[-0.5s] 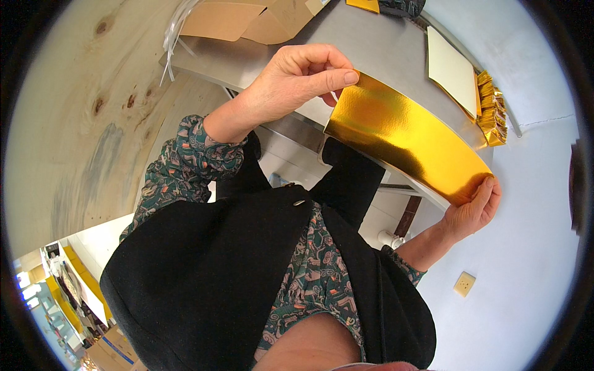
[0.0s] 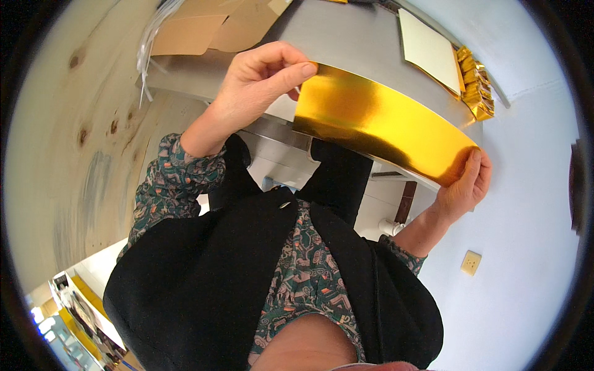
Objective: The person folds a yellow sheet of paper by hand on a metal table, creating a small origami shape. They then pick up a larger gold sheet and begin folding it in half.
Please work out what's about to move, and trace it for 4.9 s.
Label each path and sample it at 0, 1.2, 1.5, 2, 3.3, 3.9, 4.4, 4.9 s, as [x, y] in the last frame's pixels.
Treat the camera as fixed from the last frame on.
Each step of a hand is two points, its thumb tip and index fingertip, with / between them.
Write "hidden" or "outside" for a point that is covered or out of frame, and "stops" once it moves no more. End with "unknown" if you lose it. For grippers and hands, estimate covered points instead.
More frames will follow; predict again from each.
gold foil paper sheet: [388, 121] [366, 124] [364, 115] [352, 122] [348, 145] [349, 137] [340, 131] [343, 126]
left hand: [308, 69]/[313, 73] [288, 71]/[282, 80] [303, 68]/[295, 77] [306, 84]/[298, 81] [327, 130]/[336, 126] [339, 135]/[358, 123] [340, 141]/[355, 119] [357, 123]/[368, 116]
right hand: [476, 154]/[472, 149] [457, 145]/[452, 141] [440, 128]/[436, 128] [414, 129]/[413, 132] [405, 144]/[413, 138] [408, 137]/[418, 131] [400, 129]/[410, 124] [397, 124]/[407, 119]

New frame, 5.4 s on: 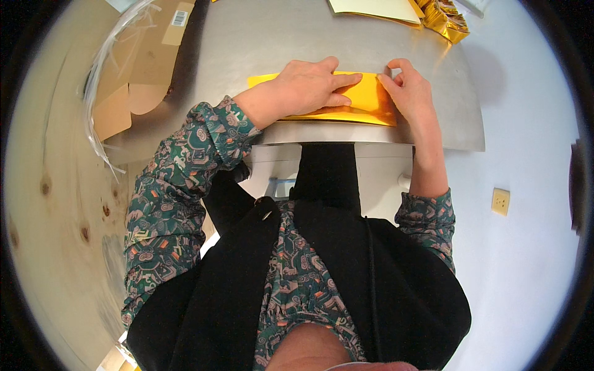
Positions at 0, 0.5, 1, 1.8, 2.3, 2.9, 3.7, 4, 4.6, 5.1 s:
gold foil paper sheet: [324, 96] [325, 94] [327, 92] [329, 91] [331, 89] [331, 87] [330, 87] [330, 86] [338, 90] [340, 80]
left hand: [348, 101]/[358, 78] [349, 102]/[357, 79] [352, 115]/[360, 74] [354, 111]/[363, 71] [357, 111]/[366, 69] [356, 108]/[365, 67] [359, 109]/[358, 69] [360, 105]/[366, 74] [360, 116]/[380, 122] [312, 109]/[333, 102]
right hand: [381, 76]/[391, 71] [342, 103]/[346, 84] [350, 131]/[367, 99] [361, 142]/[367, 109] [379, 136]/[380, 110] [368, 140]/[361, 117] [368, 84]/[362, 58] [372, 85]/[366, 60] unknown

